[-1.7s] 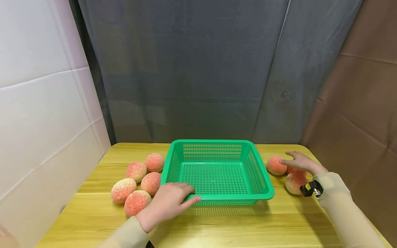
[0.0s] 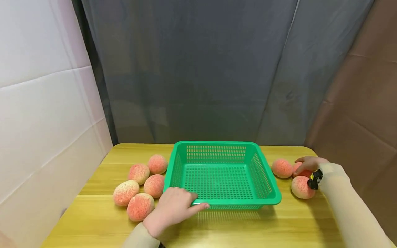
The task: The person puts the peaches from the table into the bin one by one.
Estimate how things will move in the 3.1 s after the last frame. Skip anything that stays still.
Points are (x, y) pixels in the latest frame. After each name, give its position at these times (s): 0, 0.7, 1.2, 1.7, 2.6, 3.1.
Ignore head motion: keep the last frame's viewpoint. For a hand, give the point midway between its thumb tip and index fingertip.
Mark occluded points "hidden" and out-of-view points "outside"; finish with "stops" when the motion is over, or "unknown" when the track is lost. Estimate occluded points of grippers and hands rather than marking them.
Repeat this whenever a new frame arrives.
pink-red peach: (302, 171) (303, 170) (306, 169) (305, 165) (295, 149) (289, 144)
right hand: (286, 167) (288, 168) (291, 167) (290, 161) (277, 147) (271, 143)

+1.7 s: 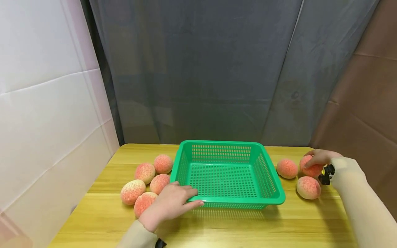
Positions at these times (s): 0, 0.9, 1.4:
pink-red peach: (311, 166) (299, 150) (293, 145)
right hand: (296, 162) (282, 148) (276, 143)

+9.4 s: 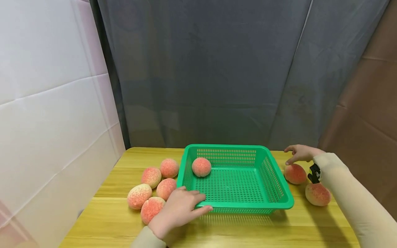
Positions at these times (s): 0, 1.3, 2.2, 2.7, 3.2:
pink-red peach: (295, 174) (293, 174) (294, 174) (297, 163) (296, 150)

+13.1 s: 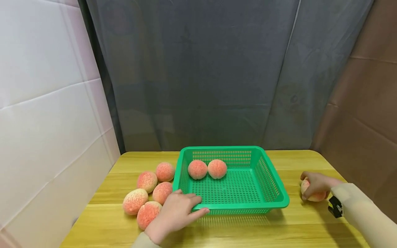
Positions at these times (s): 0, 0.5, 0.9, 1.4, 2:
yellow-pink peach: (313, 189) (311, 179) (305, 167) (295, 161) (284, 156)
right hand: (292, 187) (290, 178) (284, 169) (275, 163) (264, 158)

